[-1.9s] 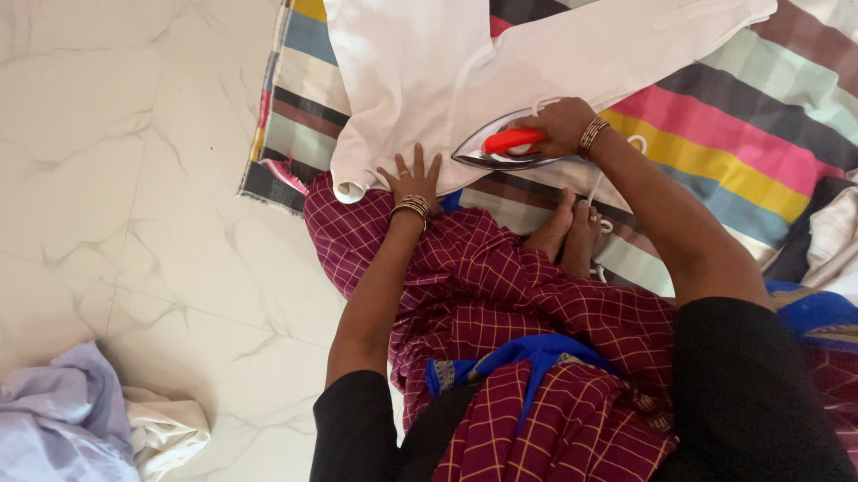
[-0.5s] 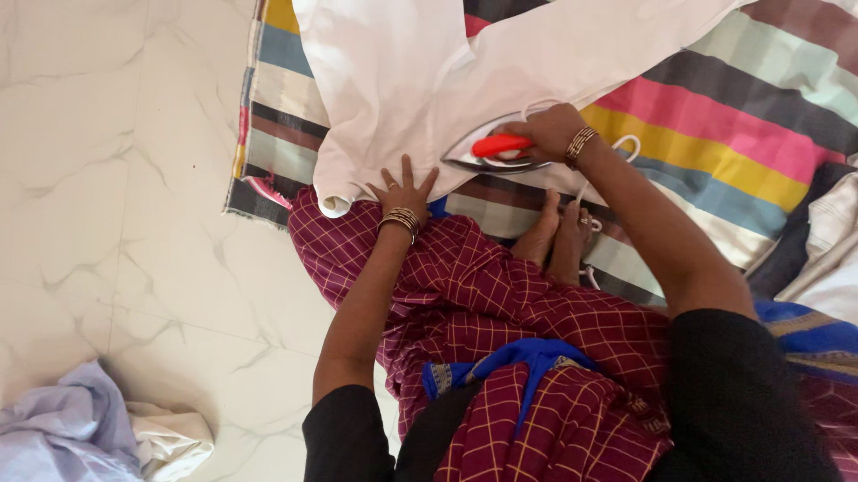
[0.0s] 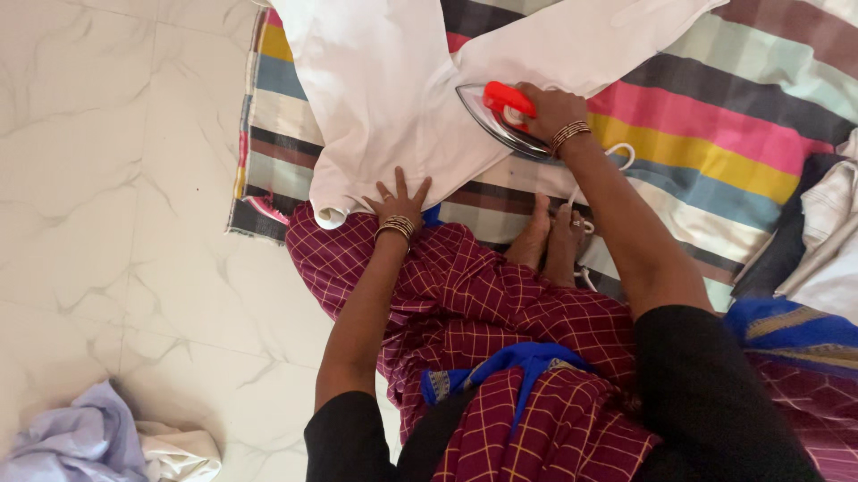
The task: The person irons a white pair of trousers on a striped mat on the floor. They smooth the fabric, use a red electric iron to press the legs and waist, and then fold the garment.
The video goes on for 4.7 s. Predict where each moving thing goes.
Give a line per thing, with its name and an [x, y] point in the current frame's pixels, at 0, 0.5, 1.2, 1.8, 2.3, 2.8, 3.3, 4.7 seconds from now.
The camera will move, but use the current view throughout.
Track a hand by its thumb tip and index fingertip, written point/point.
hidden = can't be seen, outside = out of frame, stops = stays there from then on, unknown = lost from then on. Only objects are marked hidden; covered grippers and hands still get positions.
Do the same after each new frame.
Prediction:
red electric iron: [507, 115] [524, 112] [543, 67] [551, 99] [550, 97] [508, 106] [494, 117] [525, 78]
white trousers: [429, 94] [411, 90] [406, 60] [416, 80] stops
left hand: [412, 213]/[429, 179] [401, 207]/[412, 166] [415, 120]/[406, 98] [417, 202]/[438, 169] [412, 197]/[440, 167] [417, 198]/[443, 166] [422, 196]/[445, 167] [408, 184]/[428, 156]
right hand: [523, 128]/[516, 96] [539, 111]/[538, 81] [543, 63]/[557, 46] [560, 100]/[567, 72] [560, 106]/[562, 75] [523, 103]/[516, 75] [504, 119]/[495, 86] [520, 81]/[539, 41]

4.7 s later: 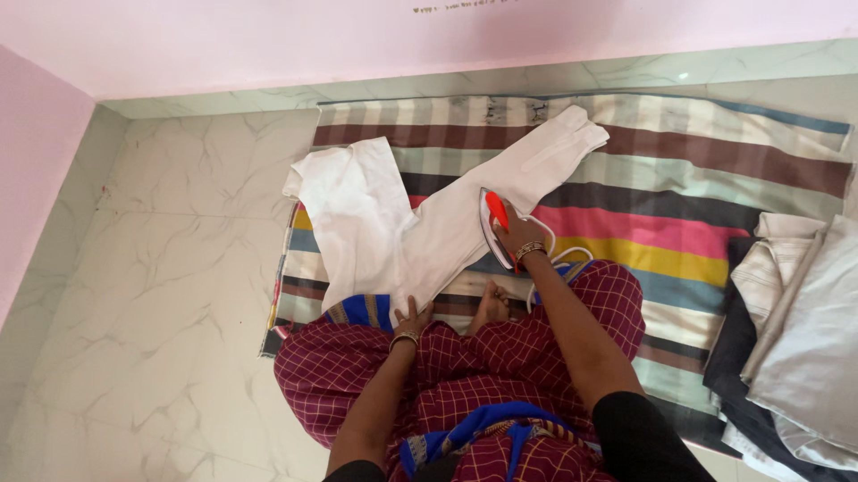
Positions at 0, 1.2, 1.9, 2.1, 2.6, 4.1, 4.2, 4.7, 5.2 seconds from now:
red electric iron: [499, 225] [508, 205] [536, 171] [537, 165] [529, 133] [508, 174] [510, 178] [469, 237] [449, 229]
left hand: [420, 320]/[436, 295] [432, 311]/[438, 292] [435, 320]/[431, 271] [434, 319]/[431, 269] [430, 315]/[428, 263] [429, 307]/[441, 268] [428, 302]/[443, 268] [442, 296]/[451, 266] [441, 297]/[450, 266]
right hand: [494, 227]/[504, 199] [503, 199]/[524, 178] [523, 167]/[546, 149] [518, 171]/[539, 153] [518, 137]/[537, 115] [507, 166]/[515, 139] [508, 167]/[517, 140] [473, 228]/[466, 202] [453, 222]/[446, 197]

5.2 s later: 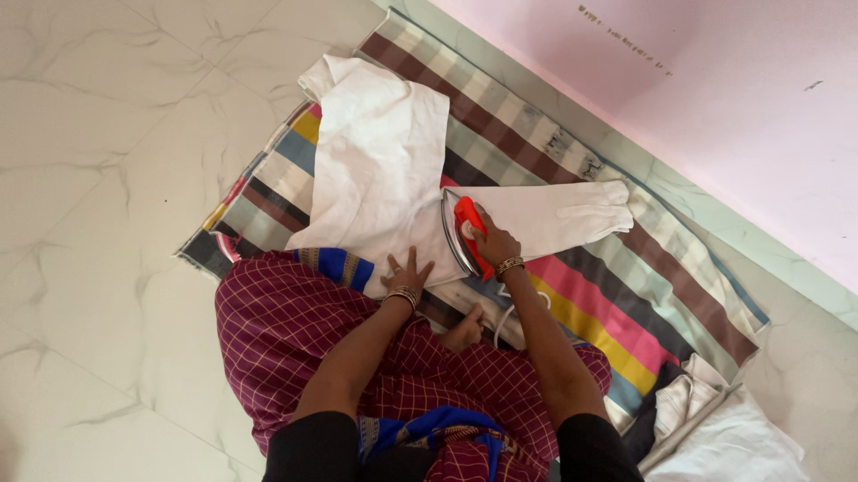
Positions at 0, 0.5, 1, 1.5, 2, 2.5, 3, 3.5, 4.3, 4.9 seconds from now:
red electric iron: [465, 233] [525, 230] [456, 264] [437, 280] [434, 301] [445, 309] [544, 276] [500, 281] [531, 222] [570, 245]
left hand: [411, 285]/[434, 262] [411, 291]/[438, 265] [412, 288]/[431, 266] [392, 304]/[402, 291] [393, 301]/[389, 296] [392, 304]/[391, 301] [390, 302]/[389, 297] [400, 300]/[411, 271] [387, 304]/[405, 262] [390, 305]/[410, 263]
right hand: [475, 230]/[481, 204] [525, 221]/[541, 200] [463, 255]/[465, 226] [452, 268]/[448, 241] [452, 293]/[443, 267] [456, 303]/[443, 277] [542, 261]/[552, 242] [485, 278]/[489, 254] [501, 219]/[512, 200] [527, 262]/[548, 253]

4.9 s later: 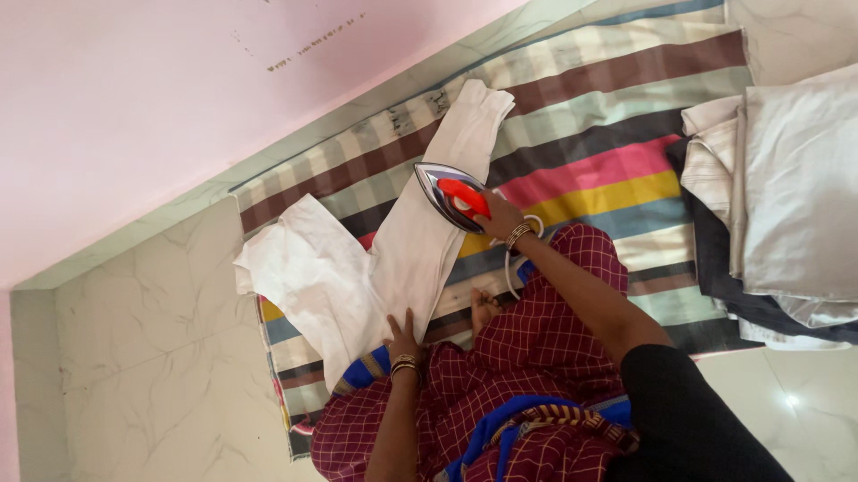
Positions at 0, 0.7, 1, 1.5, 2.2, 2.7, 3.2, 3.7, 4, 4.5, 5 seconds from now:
red electric iron: [456, 197] [590, 200] [562, 204] [562, 204] [562, 204] [562, 204] [562, 204] [562, 204] [562, 204] [562, 204] [582, 178]
white trousers: [375, 274] [375, 274] [368, 273] [329, 194] [245, 220] [356, 224] [379, 175] [104, 167] [294, 208] [419, 214] [422, 208]
left hand: [427, 345]/[407, 306] [425, 340]/[402, 310] [395, 311]/[392, 315] [250, 181]/[260, 179] outside [259, 326]/[252, 274] [292, 324]/[290, 311] outside [275, 370]/[252, 346] [434, 325]/[426, 313] [418, 342]/[389, 316]
right hand: [473, 216]/[481, 191] [571, 210]/[577, 196] [608, 213]/[626, 183] [389, 286]/[400, 218] outside outside outside outside [494, 1]/outside [651, 188]/[658, 161] [587, 190]/[598, 174]

